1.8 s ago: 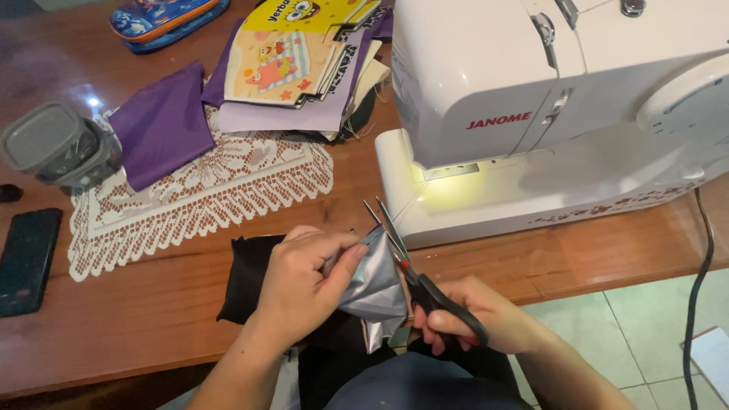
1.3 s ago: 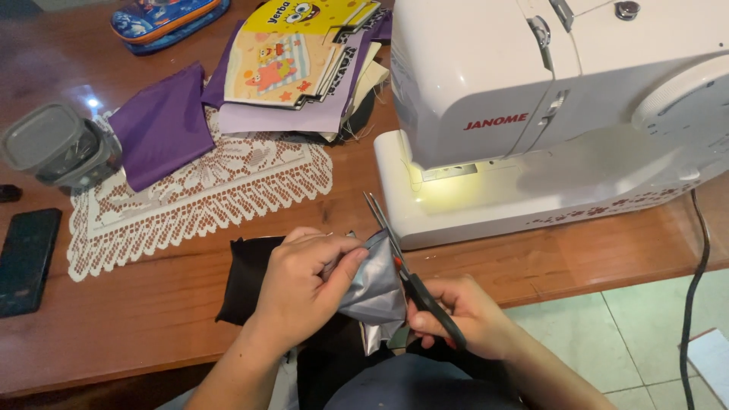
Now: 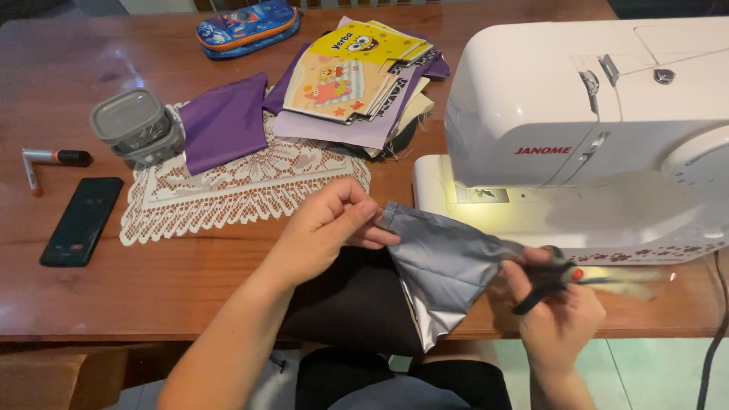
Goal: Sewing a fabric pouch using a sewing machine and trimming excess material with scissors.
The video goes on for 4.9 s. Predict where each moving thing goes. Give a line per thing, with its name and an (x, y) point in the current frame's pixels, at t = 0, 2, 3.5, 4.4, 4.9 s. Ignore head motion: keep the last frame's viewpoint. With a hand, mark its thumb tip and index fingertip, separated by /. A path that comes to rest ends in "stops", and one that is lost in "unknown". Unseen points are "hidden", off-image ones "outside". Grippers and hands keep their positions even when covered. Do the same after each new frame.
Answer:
black and silver fabric pouch: (393, 282) (426, 266) (352, 245) (379, 204) (364, 248)
black and red scissors: (572, 277) outside outside stops
left hand: (372, 206)/(368, 217) (423, 352)/(411, 334) (261, 238)/(269, 219) (441, 240)/(385, 174) (347, 203)/(329, 215)
right hand: (508, 271)/(527, 264) outside (458, 221)/(463, 191) (415, 185)/(453, 203) (359, 209)/(375, 171)

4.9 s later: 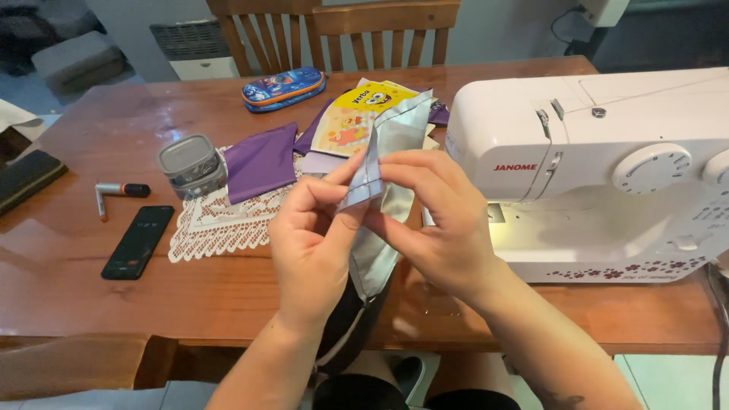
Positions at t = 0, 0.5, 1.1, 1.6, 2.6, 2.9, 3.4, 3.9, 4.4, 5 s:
black and silver fabric pouch: (374, 239) (378, 245) (377, 252) (397, 274) (416, 285) (427, 292) (416, 303) (413, 314) (344, 274) (399, 280)
left hand: (361, 196)/(348, 206) (358, 187)/(352, 170) (386, 201)/(366, 216) (396, 228)/(401, 203) (402, 239)/(410, 231) (413, 239)/(411, 242) (417, 251)/(411, 253) (421, 254)/(414, 243) (422, 241)/(406, 241) (449, 210)/(444, 201)
right hand: (369, 205)/(380, 174) (382, 190)/(402, 171) (386, 206)/(400, 179) (422, 201)/(426, 195) (451, 238)/(450, 237) (445, 250)/(454, 231) (424, 260)/(442, 255) (412, 236)/(419, 234) (438, 249)/(432, 252) (476, 253)/(476, 256)

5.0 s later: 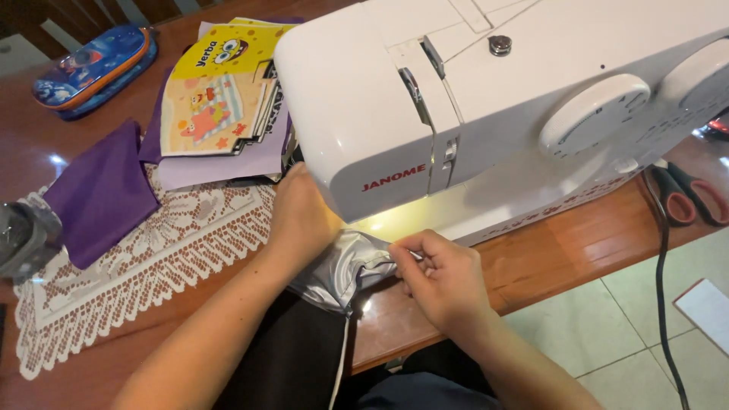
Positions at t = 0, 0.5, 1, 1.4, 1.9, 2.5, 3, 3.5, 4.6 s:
black and silver fabric pouch: (319, 307) (340, 260) (312, 339) (318, 324) (315, 323) (316, 326) (316, 326) (318, 326) (319, 314)
left hand: (354, 197)/(344, 186) (372, 286)/(367, 269) (385, 255)/(376, 237) (381, 239)/(375, 225) (379, 239)/(366, 235) (379, 240)/(368, 235) (377, 239)/(376, 226) (377, 239)/(375, 228) (381, 235)/(369, 235)
right hand: (397, 252)/(397, 253) (395, 248)/(397, 255) (415, 211)/(423, 222) (428, 197)/(435, 208) (434, 196)/(443, 211) unknown

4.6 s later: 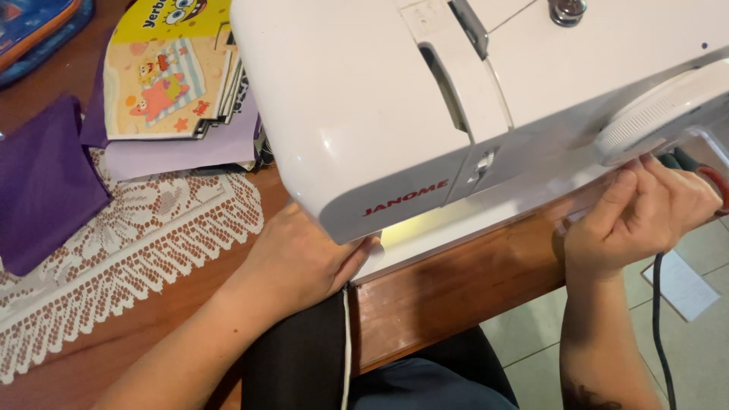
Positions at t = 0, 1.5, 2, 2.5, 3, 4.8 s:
black and silver fabric pouch: (301, 336) (293, 338) (287, 328) (285, 329) (288, 329) (276, 348)
black and red scissors: (697, 171) (697, 171) (697, 171) (697, 171) (697, 171) (675, 167)
left hand: (371, 241)/(356, 239) (362, 229)/(348, 226) (339, 221)/(320, 233) (347, 225)/(327, 232) (325, 203)/(330, 205) (270, 218)/(276, 223)
right hand: (642, 176)/(621, 168) (621, 178)/(641, 158) (632, 181)/(626, 167) (631, 178)/(634, 156) (596, 208)/(611, 198) (694, 168)/(696, 152)

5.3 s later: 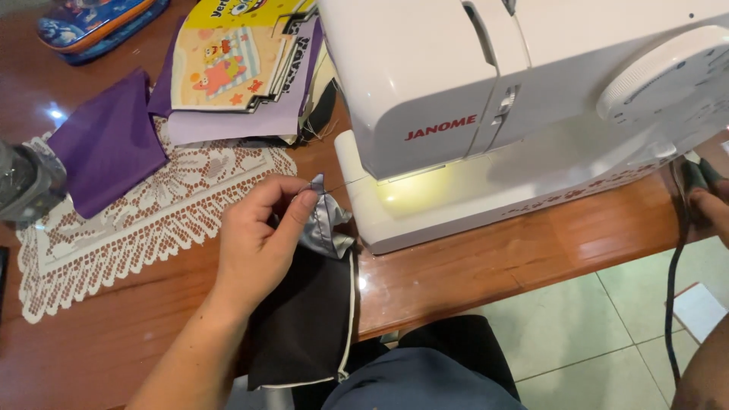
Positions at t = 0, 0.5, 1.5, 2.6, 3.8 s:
black and silver fabric pouch: (305, 290) (313, 311) (317, 324) (322, 329) (335, 328)
black and red scissors: hidden hidden (414, 273) (435, 270) (423, 329)
left hand: (311, 192)/(314, 198) (321, 217)/(324, 223) (341, 247)/(340, 246) (361, 266)/(351, 268) (345, 251)/(342, 267)

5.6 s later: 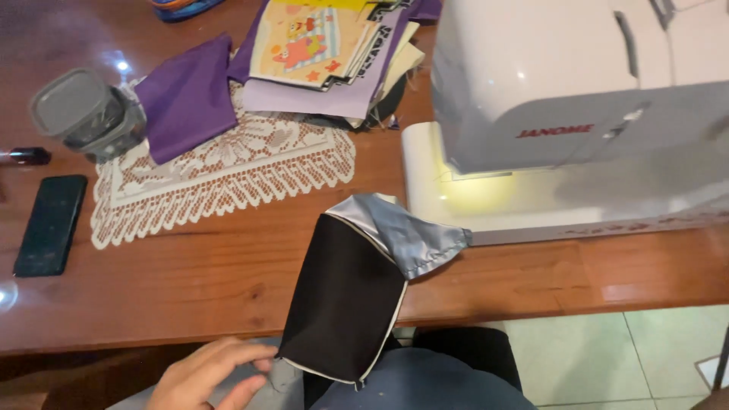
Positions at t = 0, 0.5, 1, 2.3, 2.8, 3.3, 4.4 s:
black and silver fabric pouch: (359, 279) (360, 302) (324, 327) hidden hidden (356, 398) (309, 305)
small silver fabric scrap: (394, 122) (394, 122) (394, 122) (354, 166) hidden hidden hidden
left hand: (264, 376)/(274, 354) (437, 251)/(462, 205) (273, 296)/(310, 304) (357, 189)/(361, 150) (416, 196)/(408, 149) outside (314, 289)/(302, 294)

